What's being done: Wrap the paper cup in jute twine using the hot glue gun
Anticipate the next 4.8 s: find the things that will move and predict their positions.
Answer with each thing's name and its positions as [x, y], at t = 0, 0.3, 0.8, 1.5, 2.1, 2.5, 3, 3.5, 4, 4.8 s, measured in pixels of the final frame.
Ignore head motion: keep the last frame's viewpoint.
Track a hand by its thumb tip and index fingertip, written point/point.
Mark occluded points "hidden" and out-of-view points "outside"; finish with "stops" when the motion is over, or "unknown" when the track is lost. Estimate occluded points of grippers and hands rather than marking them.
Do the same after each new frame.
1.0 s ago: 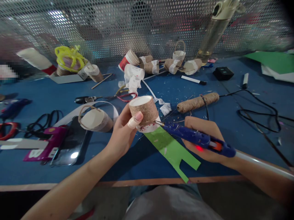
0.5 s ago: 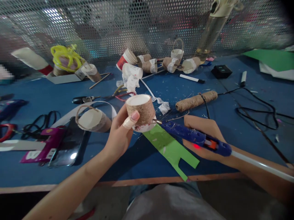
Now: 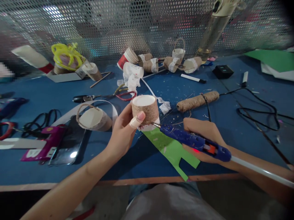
paper cup partly wrapped in jute twine: [146, 112] [144, 111] [144, 112] [143, 112] [149, 117] [149, 116] [150, 117] [154, 120] [157, 122] [160, 122]
blue hot glue gun: [194, 141] [193, 136] [192, 133] [192, 133] [193, 121] [203, 119] [204, 116] [197, 113] [194, 113] [195, 116]
left hand: [142, 112]/[145, 100] [136, 109]/[142, 101] [133, 106]/[141, 101] [134, 107]/[142, 103] [141, 110]/[150, 108] [149, 113]/[149, 106] [151, 113]/[149, 107] [150, 114]/[154, 111] [150, 117]/[157, 111] [157, 119]/[161, 111]
right hand: [182, 142]/[194, 141] [182, 139]/[195, 139] [183, 135]/[195, 137] [183, 135]/[193, 137] [172, 132]/[174, 121] [176, 131]/[184, 127] [176, 125]/[182, 123] [175, 123]/[180, 124] [173, 125]/[183, 123] [173, 123]/[179, 120]

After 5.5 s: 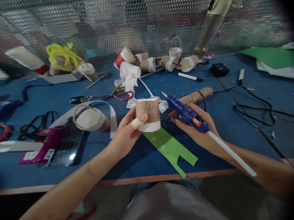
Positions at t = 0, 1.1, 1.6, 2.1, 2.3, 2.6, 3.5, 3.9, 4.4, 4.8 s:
paper cup partly wrapped in jute twine: [148, 115] [141, 111] [142, 112] [141, 111] [143, 111] [140, 109] [141, 109] [143, 110] [148, 112] [149, 114]
blue hot glue gun: [186, 113] [195, 131] [193, 138] [192, 138] [191, 139] [192, 134] [190, 132] [194, 116] [190, 113] [197, 107]
left hand: [146, 115]/[149, 105] [135, 111]/[140, 95] [141, 113]/[141, 98] [142, 114]/[142, 100] [140, 113]/[141, 99] [138, 110]/[140, 98] [129, 106]/[140, 103] [133, 107]/[141, 104] [141, 109]/[146, 106] [145, 111]/[146, 104]
right hand: [173, 121]/[175, 115] [178, 133]/[186, 136] [178, 139]/[189, 139] [182, 138]/[192, 138] [182, 137]/[192, 137] [181, 135]/[193, 136] [180, 134]/[192, 137] [178, 122]/[186, 125] [167, 126]/[173, 122] [174, 121]/[180, 121]

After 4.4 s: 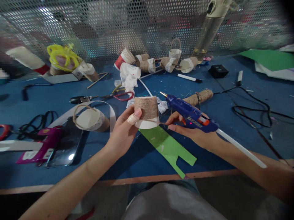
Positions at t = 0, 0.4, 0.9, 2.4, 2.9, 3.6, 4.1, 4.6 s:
paper cup partly wrapped in jute twine: [147, 112] [149, 114] [151, 116] [150, 113] [141, 108] [142, 113] stops
blue hot glue gun: [189, 114] [196, 107] [189, 107] [187, 114] [186, 111] [195, 121] [193, 132] [192, 137]
left hand: [141, 109]/[146, 106] [144, 112]/[146, 105] [145, 112]/[149, 106] [142, 109]/[146, 102] [131, 105]/[137, 97] [136, 108]/[138, 93] [133, 107]/[135, 92] [135, 110]/[136, 94]
right hand: [166, 126]/[172, 123] [173, 121]/[179, 122] [172, 121]/[175, 123] [167, 125]/[167, 121] [173, 120]/[177, 116] [174, 124]/[182, 127] [178, 135]/[183, 139] [178, 138]/[189, 138]

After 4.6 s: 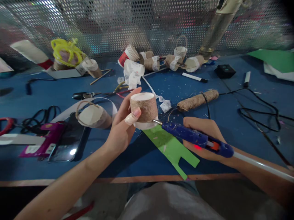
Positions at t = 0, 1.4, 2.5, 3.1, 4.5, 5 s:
paper cup partly wrapped in jute twine: [145, 111] [143, 112] [151, 116] [151, 117] [158, 122] [156, 120]
blue hot glue gun: [196, 138] [193, 140] [192, 122] [200, 117] [189, 116] [189, 118]
left hand: [139, 108]/[140, 91] [138, 106]/[144, 95] [146, 108]/[149, 102] [150, 110]/[149, 102] [155, 117]/[156, 107] [154, 114]/[158, 109]
right hand: [181, 138]/[193, 139] [179, 142]/[193, 141] [170, 134]/[173, 125] [174, 126]/[183, 125] [170, 129]/[180, 123] [170, 131]/[176, 123]

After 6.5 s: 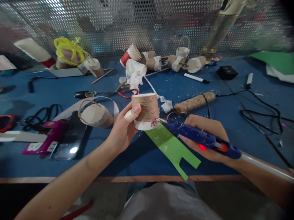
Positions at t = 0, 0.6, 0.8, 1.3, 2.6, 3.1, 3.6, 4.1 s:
paper cup partly wrapped in jute twine: [146, 112] [148, 112] [148, 111] [145, 109] [152, 114] [155, 116] [160, 120] [159, 121]
blue hot glue gun: [201, 136] [197, 143] [197, 143] [194, 137] [211, 123] [202, 112] [197, 112] [196, 116]
left hand: [140, 104]/[148, 99] [147, 110]/[148, 99] [146, 109]/[149, 99] [140, 105]/[146, 98] [151, 110]/[152, 104] [151, 112]/[153, 109] [154, 117]/[158, 111] [159, 118]/[162, 109]
right hand: [181, 139]/[191, 140] [184, 142]/[196, 142] [185, 141]/[196, 141] [183, 139]/[194, 140] [177, 130]/[192, 130] [176, 123]/[180, 127] [175, 124]/[182, 125] [173, 125]/[181, 124]

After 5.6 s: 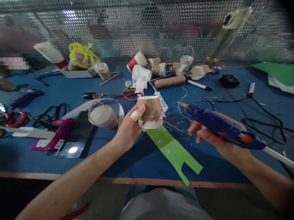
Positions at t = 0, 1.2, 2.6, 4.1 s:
paper cup partly wrapped in jute twine: [150, 112] [153, 114] [150, 114] [156, 116]
blue hot glue gun: [221, 127] [202, 146] [198, 137] hidden
left hand: [143, 105]/[153, 101] [148, 111]/[154, 104] [143, 105]/[152, 102] [153, 110]/[157, 106]
right hand: [192, 130]/[194, 127] [188, 142]/[198, 146] [188, 137]/[197, 142] unknown

